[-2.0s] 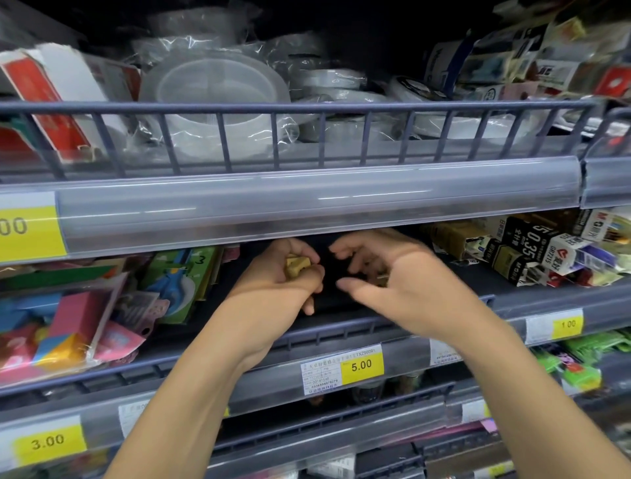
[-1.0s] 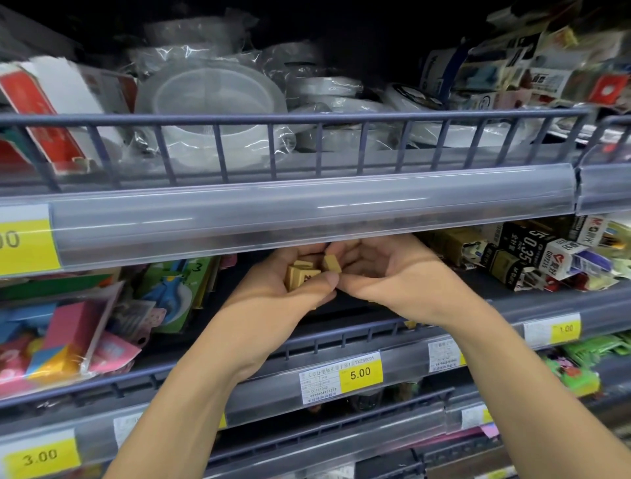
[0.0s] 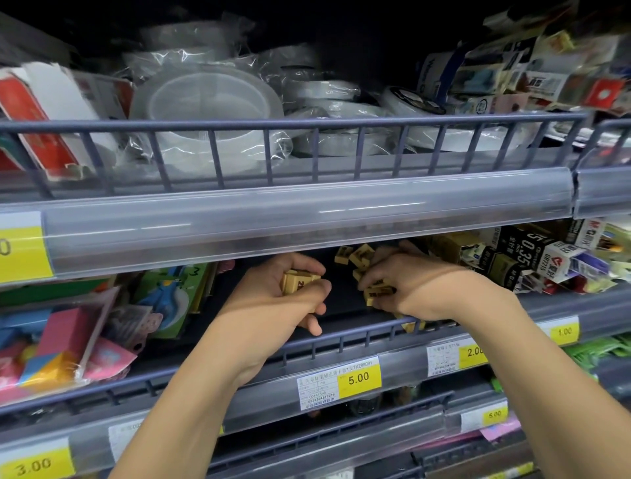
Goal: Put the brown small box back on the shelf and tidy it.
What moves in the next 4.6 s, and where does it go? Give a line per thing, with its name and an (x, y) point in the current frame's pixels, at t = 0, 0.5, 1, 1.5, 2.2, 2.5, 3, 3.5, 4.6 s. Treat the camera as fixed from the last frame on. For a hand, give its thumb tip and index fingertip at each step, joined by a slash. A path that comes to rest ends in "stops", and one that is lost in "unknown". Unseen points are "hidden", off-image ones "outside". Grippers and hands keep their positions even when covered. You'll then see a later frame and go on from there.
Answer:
bunch of small yellow boxed erasers: (300, 281) (302, 279) (298, 278) (303, 281) (287, 302) (261, 438) outside outside hidden
small yellow boxed eraser: (378, 290) (333, 270) hidden hidden hidden hidden hidden hidden hidden
small yellow boxed eraser: hidden hidden hidden (422, 294) (388, 283) (365, 445) outside outside outside
left hand: (327, 283)/(327, 268) (330, 286)/(330, 260) (327, 282)/(327, 264) (332, 286)/(330, 267) (322, 305)/(322, 275) (295, 454)/(300, 406) outside outside unknown
right hand: (368, 301)/(353, 287) (336, 289)/(327, 265) (354, 277)/(342, 259) (417, 293)/(409, 270) (383, 285)/(376, 266) (361, 446)/(352, 422) outside outside outside

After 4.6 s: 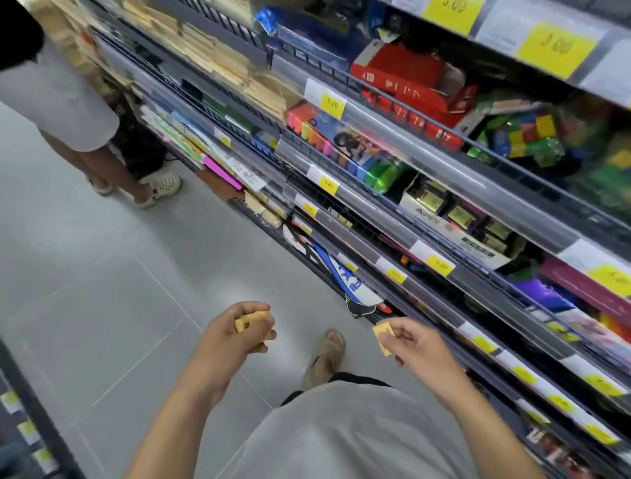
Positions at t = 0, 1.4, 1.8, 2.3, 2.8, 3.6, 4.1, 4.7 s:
bunch of small yellow boxed erasers: (253, 321) outside outside outside outside outside outside outside
small yellow boxed eraser: (385, 337) outside outside outside hidden hidden outside outside
left hand: (269, 320)/(269, 311) outside outside outside outside outside outside outside
right hand: (380, 336)/(376, 332) outside outside outside outside outside outside outside

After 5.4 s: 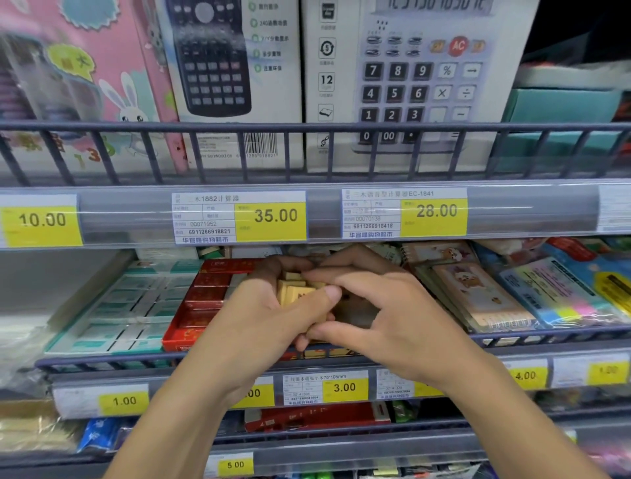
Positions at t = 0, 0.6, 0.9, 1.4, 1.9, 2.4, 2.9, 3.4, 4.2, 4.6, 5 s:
bunch of small yellow boxed erasers: (296, 292) (291, 289) (299, 285) (296, 283) (266, 273) (265, 270) (293, 289) (271, 282) (260, 283) (262, 282) (271, 290)
small yellow boxed eraser: hidden (342, 279) (338, 283) (339, 288) (366, 271) (357, 309) hidden hidden (351, 306) stops
small yellow boxed eraser: hidden hidden hidden hidden hidden hidden hidden (316, 288) (378, 302) (362, 321) (359, 323)
left hand: (337, 285)/(324, 288) (329, 286)/(324, 275) (337, 277)/(329, 283) (332, 285)/(332, 277) (300, 253)/(294, 263) (294, 264)/(288, 267) (300, 243)/(311, 243) (310, 260)/(309, 277) (270, 288)/(282, 299) (274, 276)/(284, 300) (282, 283)/(290, 287)
right hand: (309, 326)/(300, 275) (341, 298)/(331, 254) (331, 306)/(334, 285) (331, 307)/(327, 287) (368, 281)/(359, 263) (357, 311)/(344, 299) (308, 299)/(313, 276) (314, 309)/(308, 289) (380, 305)/(367, 285) (367, 322)/(353, 306) (358, 330)/(352, 317)

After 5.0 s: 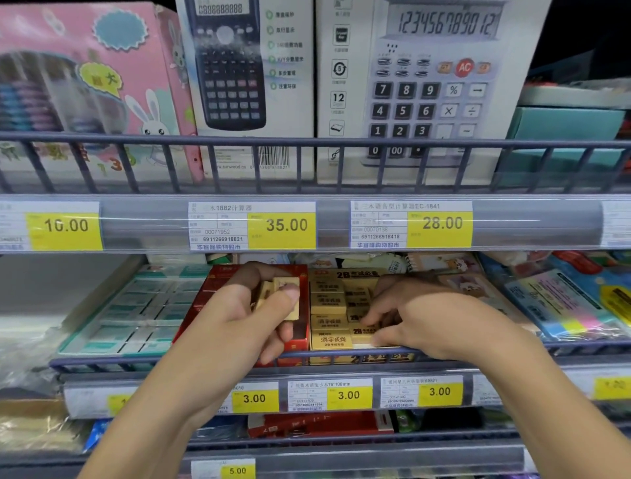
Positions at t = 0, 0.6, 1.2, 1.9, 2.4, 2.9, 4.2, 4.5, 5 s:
bunch of small yellow boxed erasers: (280, 296) (295, 301) hidden hidden hidden hidden hidden hidden hidden
small yellow boxed eraser: hidden (334, 303) (358, 294) (373, 338) (364, 343) hidden hidden (368, 341) (368, 341)
small yellow boxed eraser: hidden hidden (275, 304) (269, 296) (276, 296) (296, 286) (348, 300) (384, 280) (387, 297)
left hand: (291, 290)/(298, 294) (345, 294)/(336, 303) (278, 286)/(298, 295) (274, 281)/(296, 274) (279, 284)/(298, 273) (311, 293)/(305, 268) (341, 292)/(335, 281) (343, 308)/(334, 310) (351, 345)/(346, 353)
right hand: (363, 338)/(357, 325) (318, 332)/(314, 277) (360, 311)/(354, 288) (372, 338)/(366, 328) (358, 338)/(368, 335) (317, 337)/(320, 294) (348, 311)/(338, 283) (390, 291)/(388, 279) (375, 305)/(376, 292)

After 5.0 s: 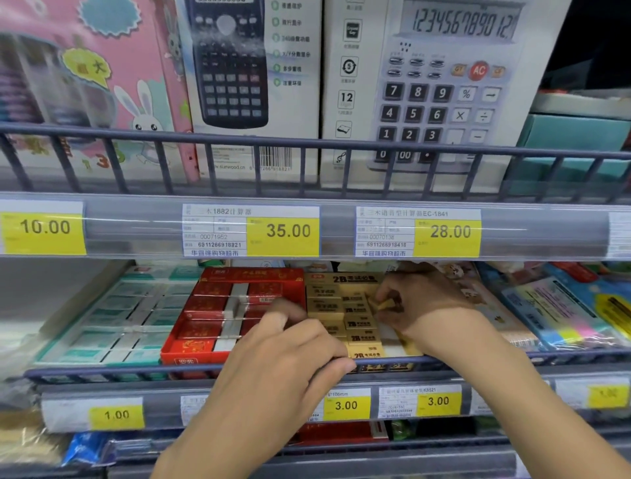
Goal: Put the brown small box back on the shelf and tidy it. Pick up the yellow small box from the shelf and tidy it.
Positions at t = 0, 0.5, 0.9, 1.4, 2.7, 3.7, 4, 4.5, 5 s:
left hand: (350, 355)/(343, 363) (349, 354)/(343, 365) (320, 353)/(329, 338) outside outside outside outside outside outside
right hand: (372, 311)/(373, 298) (373, 303)/(368, 291) (387, 313)/(382, 303) outside outside outside outside outside outside

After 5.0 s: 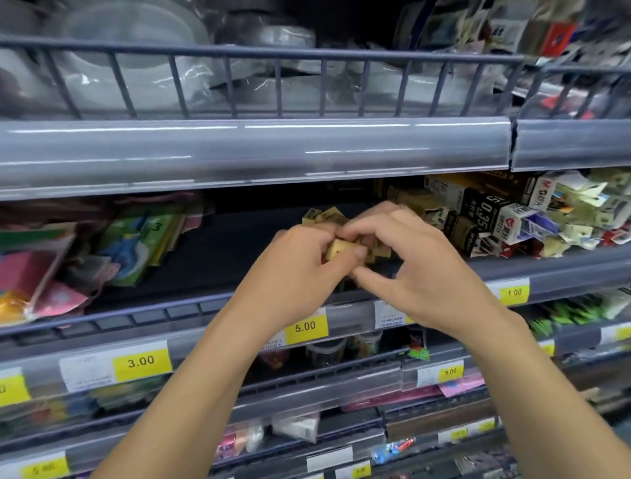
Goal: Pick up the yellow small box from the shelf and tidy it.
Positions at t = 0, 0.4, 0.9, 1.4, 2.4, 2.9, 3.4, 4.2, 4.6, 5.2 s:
small yellow boxed eraser: (343, 250) (315, 238) (315, 230) (312, 228) (299, 232) (300, 231) (294, 233) (295, 227) (288, 229) (285, 230)
small yellow boxed eraser: (382, 247) (381, 245) (382, 236) (321, 226) hidden hidden hidden hidden hidden hidden
small yellow boxed eraser: (365, 253) (365, 253) (365, 253) (368, 249) (373, 241) (314, 230) (304, 235) hidden hidden hidden
small yellow boxed eraser: hidden hidden hidden hidden (360, 248) (360, 248) (360, 248) (321, 221) (314, 223) (305, 227)
left hand: (360, 247)/(353, 269) (321, 242)/(325, 228) (343, 230)/(338, 224) (340, 215)/(341, 226) (323, 229)/(329, 227) (342, 224)/(332, 226) (333, 242)/(327, 234) (331, 232)/(324, 209) (321, 231)/(316, 215) (308, 246)/(317, 226)
right hand: (354, 268)/(340, 234) (380, 247)/(377, 228) (376, 245)/(377, 222) (331, 245)/(319, 218) (367, 243)/(370, 225) (330, 245)/(314, 224) (363, 224)/(364, 213) (326, 240)/(326, 226) (321, 242)/(312, 221) (342, 231)/(339, 212)

